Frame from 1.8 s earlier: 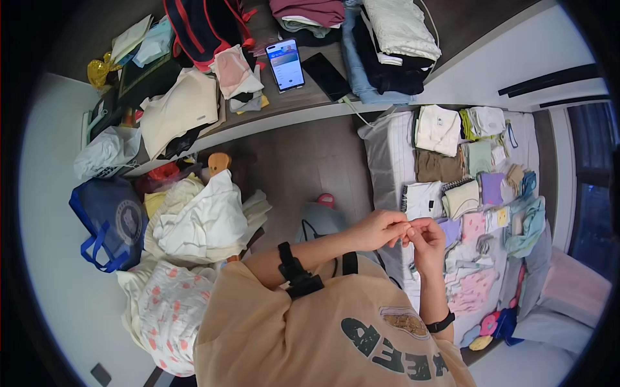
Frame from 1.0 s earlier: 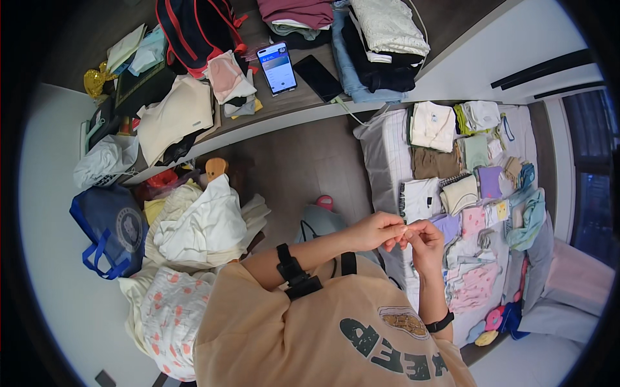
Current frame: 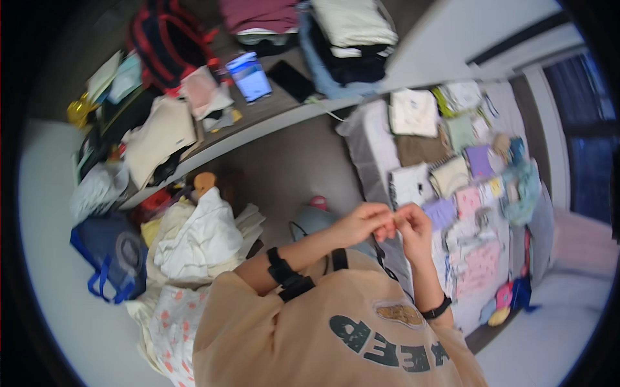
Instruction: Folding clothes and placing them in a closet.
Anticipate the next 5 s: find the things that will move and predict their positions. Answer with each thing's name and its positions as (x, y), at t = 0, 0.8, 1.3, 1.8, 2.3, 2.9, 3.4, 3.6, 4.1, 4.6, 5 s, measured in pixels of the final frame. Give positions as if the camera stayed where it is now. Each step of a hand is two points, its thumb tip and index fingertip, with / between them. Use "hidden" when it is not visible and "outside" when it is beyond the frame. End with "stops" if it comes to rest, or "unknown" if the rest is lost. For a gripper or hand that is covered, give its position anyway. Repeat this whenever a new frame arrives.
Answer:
left hand: (391, 213)/(389, 228) (394, 218)/(391, 230) (396, 215)/(391, 229) (399, 230)/(399, 237) (404, 235)/(401, 239) (402, 251)/(405, 243) (392, 263)/(397, 253) (391, 259)/(392, 249) (390, 253)/(388, 246) (386, 254)/(383, 246) (386, 251)/(385, 243)
right hand: (397, 216)/(397, 218) (397, 223)/(398, 223) (397, 218)/(399, 220) (412, 240)/(412, 242) (396, 285)/(397, 287) (433, 248)/(427, 260) (432, 263)/(419, 271) (425, 264)/(415, 271) (417, 266)/(410, 270) unknown

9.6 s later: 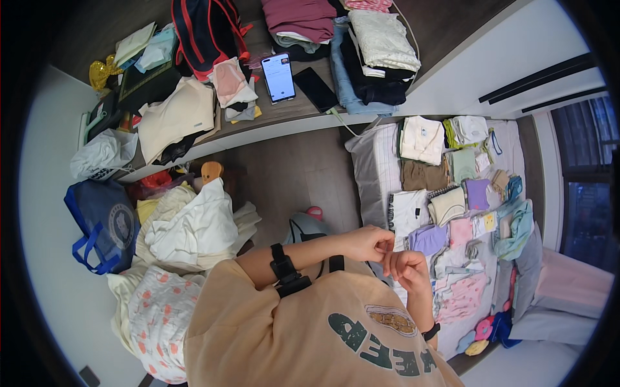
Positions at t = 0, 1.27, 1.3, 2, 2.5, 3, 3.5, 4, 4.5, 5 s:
folded white socks with green patterned cuffs: hidden hidden hidden (411, 276) (411, 276) (407, 273) (396, 295) (391, 322) (371, 329) (391, 319)
stack of white and grey socks: (449, 259) (449, 259) (449, 259) (449, 259) (449, 259) (449, 259) (449, 259) (449, 259) (433, 259) (446, 273)
left hand: (383, 259)/(385, 252) (383, 265)/(384, 259) (381, 263)/(381, 257) (350, 258)/(353, 256) (365, 315)/(366, 311) (347, 345)/(345, 343) (358, 356)/(353, 351) (386, 323)/(380, 312) (368, 332)/(360, 323) (386, 323)/(377, 312)
right hand: (407, 271)/(402, 276) (407, 276)/(400, 281) (403, 273)/(396, 279) (392, 305)/(393, 304) (409, 280)/(412, 275) (400, 272)/(409, 267) (392, 295)/(389, 288) (420, 283)/(419, 280) (429, 257)/(431, 256) (443, 271)/(435, 267)

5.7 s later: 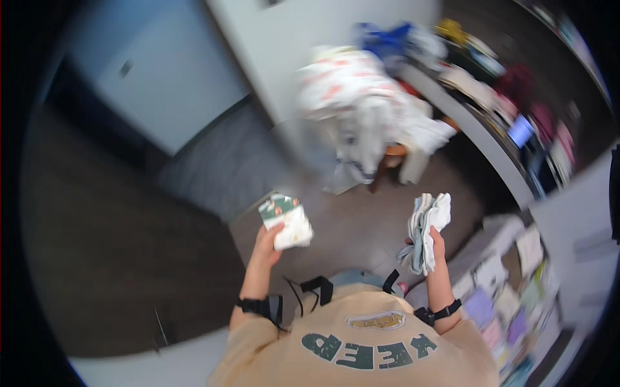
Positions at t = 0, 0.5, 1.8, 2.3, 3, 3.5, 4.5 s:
folded white socks with green patterned cuffs: (287, 221) (208, 186) (142, 171) (112, 190) (103, 127) (97, 120) (98, 151)
stack of white and grey socks: (425, 232) (303, 143) (190, 112) (127, 137) (118, 119) (110, 105) (97, 117)
white closet door with long black handle: hidden hidden hidden hidden (107, 57) (107, 57) (90, 101)
left hand: (282, 226)/(283, 213) (212, 193)/(210, 188) (150, 183)/(149, 183) (114, 201)/(117, 201) (104, 133)/(111, 131) (97, 123)/(107, 117) (101, 161)/(101, 163)
right hand: (429, 227)/(417, 222) (305, 137)/(302, 141) (190, 113)/(191, 119) (127, 138)/(130, 141) (119, 122)/(122, 117) (112, 107)/(113, 103) (89, 128)/(93, 120)

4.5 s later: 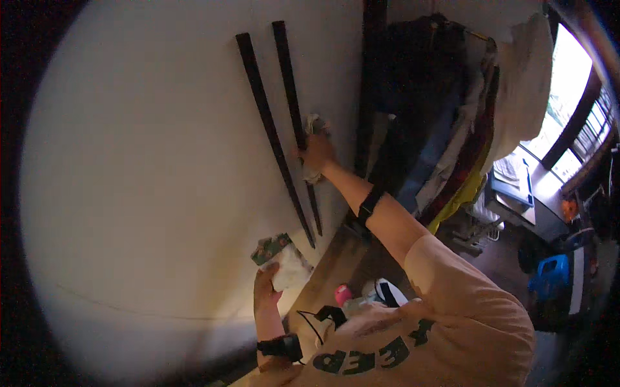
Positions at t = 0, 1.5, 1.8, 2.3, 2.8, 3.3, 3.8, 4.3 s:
folded white socks with green patterned cuffs: (282, 261) (381, 339) (419, 356) (444, 371) (432, 333) (374, 300) (323, 268) (282, 262)
white closet door with long black handle: (325, 106) (519, 166) stops
left hand: (275, 263)/(273, 248) (381, 348)/(351, 336) (419, 366)/(413, 357) (459, 381)/(436, 374) (439, 341)/(409, 335) (383, 318)/(372, 309) (325, 270)/(320, 263) (295, 260)/(290, 254)
right hand: (294, 148)/(308, 139) (338, 154)/(324, 121) (404, 179)/(388, 149) (385, 288)/(357, 261) (389, 216)/(368, 192) (297, 247)/(277, 220) (336, 273)/(320, 250) (294, 276)/(281, 254)

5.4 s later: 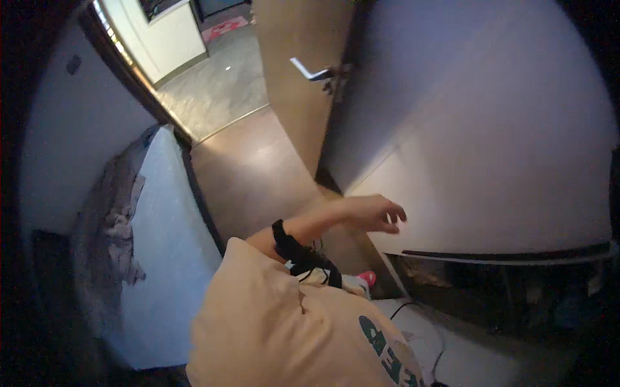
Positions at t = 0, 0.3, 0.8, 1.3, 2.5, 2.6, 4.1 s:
white closet door with long black handle: (460, 353) (433, 349) (350, 156) hidden hidden hidden hidden
left hand: (397, 234)/(402, 223) (302, 186)/(310, 176) (217, 142)/(224, 135) (138, 116)/(138, 113) (113, 74)/(111, 78) (112, 77)/(109, 82) (91, 63)/(91, 62)
right hand: (514, 316)/(518, 315) (526, 295)/(531, 295) (348, 85)/(349, 79) outside/(196, 0) (138, 29)/(135, 31) (134, 32)/(131, 34) (113, 42)/(114, 42)

